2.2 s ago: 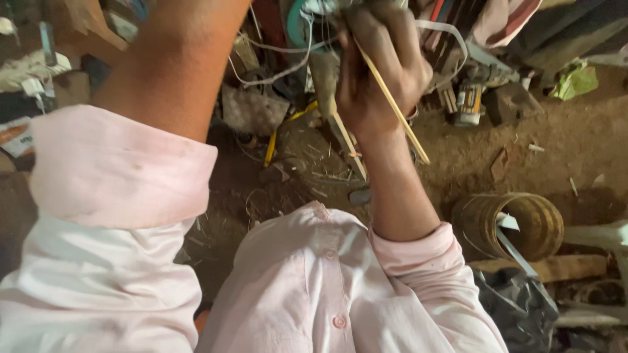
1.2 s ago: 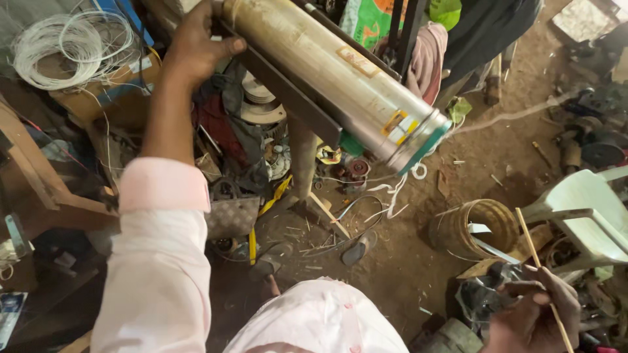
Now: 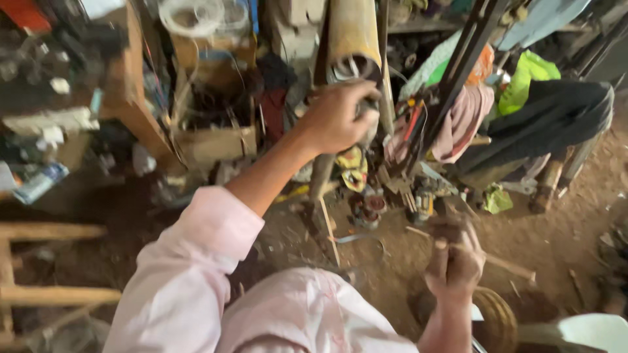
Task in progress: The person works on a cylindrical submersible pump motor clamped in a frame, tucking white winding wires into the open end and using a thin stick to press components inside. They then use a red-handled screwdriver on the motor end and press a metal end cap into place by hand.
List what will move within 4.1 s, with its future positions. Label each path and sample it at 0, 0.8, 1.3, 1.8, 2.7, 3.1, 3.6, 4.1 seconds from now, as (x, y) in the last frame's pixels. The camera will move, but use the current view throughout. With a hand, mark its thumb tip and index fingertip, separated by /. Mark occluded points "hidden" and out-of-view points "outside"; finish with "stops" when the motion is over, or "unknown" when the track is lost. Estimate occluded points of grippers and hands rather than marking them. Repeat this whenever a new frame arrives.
cylindrical metal pump motor: (353, 34) (356, 48) (360, 73) (363, 83) (371, 68) (374, 72) (378, 83) (368, 69)
thin wooden stick: (471, 253) (443, 238) (430, 239) (451, 225) (399, 123) (409, 101) (386, 144) (368, 143)
dark metal swivel cradle: (385, 64) (320, 64) (321, 88) (325, 91) (333, 83) (335, 85) hidden hidden
left hand: (376, 106)/(376, 80) (361, 112)/(360, 111) (367, 119)/(360, 127) (361, 114)/(359, 92) (382, 122)/(367, 123) (372, 120)/(367, 123) (373, 129)/(369, 115) (348, 65)/(345, 65)
right hand: (443, 233)/(435, 232) (419, 223)/(414, 225) (407, 228)/(403, 231) (430, 198)/(435, 193) (385, 97)/(377, 87) (385, 85)/(380, 79) (374, 107)/(376, 105) (370, 105)/(366, 102)

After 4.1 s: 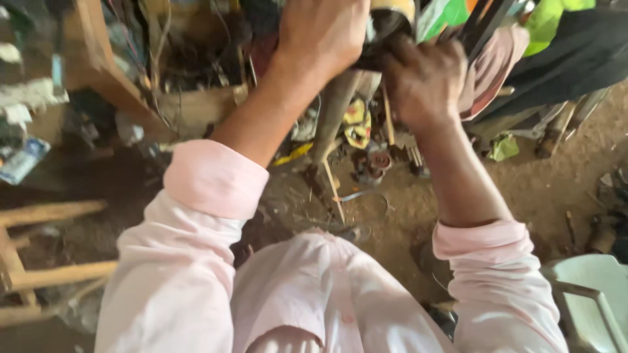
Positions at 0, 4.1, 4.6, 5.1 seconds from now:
cylindrical metal pump motor: (388, 15) hidden outside (416, 1)
thin wooden stick: (388, 113) (428, 113) (391, 110) (424, 104)
right hand: (390, 65)/(385, 61) (432, 99)/(431, 95) (430, 103)/(433, 80) (449, 79)/(449, 63)

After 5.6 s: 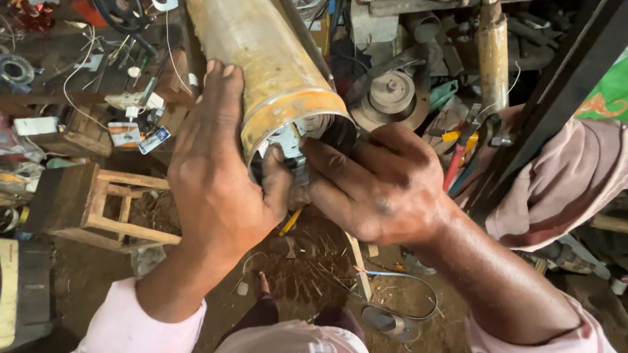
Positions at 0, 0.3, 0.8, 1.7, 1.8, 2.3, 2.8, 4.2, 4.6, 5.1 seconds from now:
cylindrical metal pump motor: (270, 69) (271, 72) (281, 82) (263, 94) (262, 78) (283, 42) (285, 42) (257, 32) (262, 22) hidden
thin wooden stick: (302, 145) (303, 145) (303, 126) (333, 176) (333, 176) (333, 176) (333, 176) (333, 176) (333, 176) hidden
dark metal swivel cradle: (312, 44) (312, 44) (312, 44) (312, 44) (312, 44) (316, 6) outside outside (248, 63) hidden
left hand: (265, 152)/(221, 77) (265, 152)/(225, 75) (267, 143)/(224, 69) (282, 156)/(211, 99) (296, 152)/(219, 86) (336, 166)/(318, 44) (349, 138)/(352, 50) (375, 102)/(375, 39) (406, 101)/(403, 39) unknown
right hand: (325, 191)/(335, 182) (327, 185)/(339, 182) (328, 177)/(333, 168) (334, 281)/(335, 273) (330, 286)/(331, 276) (340, 265)/(344, 252) (334, 232)/(333, 222) (334, 242)/(338, 236) (320, 251)/(316, 239) (277, 298)/(273, 284)

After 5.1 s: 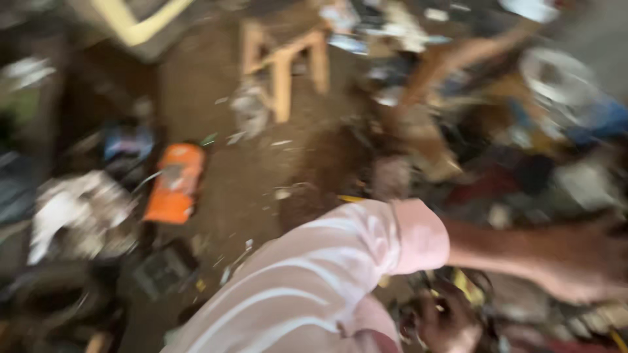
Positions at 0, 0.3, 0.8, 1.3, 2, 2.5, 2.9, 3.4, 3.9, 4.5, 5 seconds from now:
red-tipped mallet with steel shaft: hidden hidden (4, 162) (4, 162) (4, 162) (4, 162) (12, 154) outside outside (270, 109) outside

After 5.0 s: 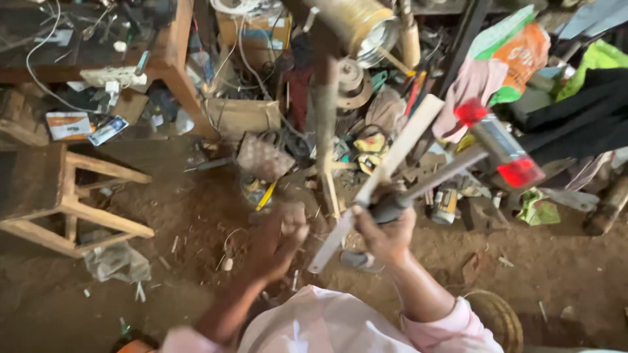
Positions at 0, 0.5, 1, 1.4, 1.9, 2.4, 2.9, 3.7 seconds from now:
cylindrical metal pump motor: (353, 20) outside (377, 40) (377, 40) (377, 40) (377, 40) (377, 40) hidden
red-tipped mallet with steel shaft: (456, 169) (582, 148) (544, 6) outside outside outside (478, 41) (458, 67)
flat metal strip: (376, 183) (485, 167) (482, 73) (455, 104) (415, 58) (401, 45) (401, 50) (412, 57)
left hand: (299, 231)/(298, 210) (354, 55)/(345, 6) (462, 156)/(460, 137) (478, 127)/(486, 130) (429, 70)/(450, 75) (408, 52)/(430, 58) (404, 55)/(424, 61) (396, 52)/(417, 59)
right hand: (355, 205)/(373, 194) (457, 181)/(474, 175) (473, 108)/(481, 92) (586, 43)/(589, 14) (621, 24)/(623, 37) (618, 10)/(620, 22) (533, 57)/(518, 21) (503, 72)/(476, 45)

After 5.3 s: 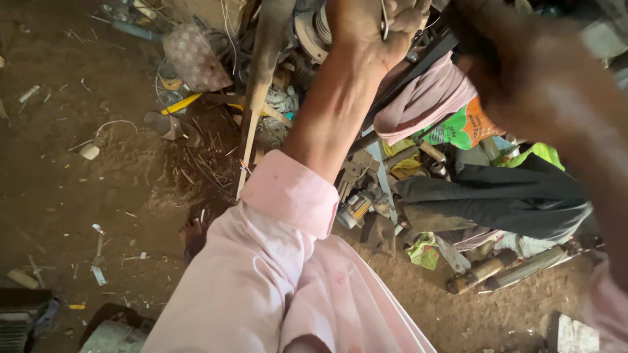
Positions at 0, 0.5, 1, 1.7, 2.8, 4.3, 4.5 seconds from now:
red-tipped mallet with steel shaft: (461, 22) (462, 29) (443, 13) outside (504, 44) (306, 64) (305, 116)
flat metal strip: hidden hidden hidden (376, 20) outside hidden hidden
right hand: (490, 43)/(488, 9) (486, 61)/(478, 21) (481, 64)/(473, 4) (462, 60)/outside (506, 164)/(536, 108) (302, 82)/(288, 81) (306, 78)/(294, 72)

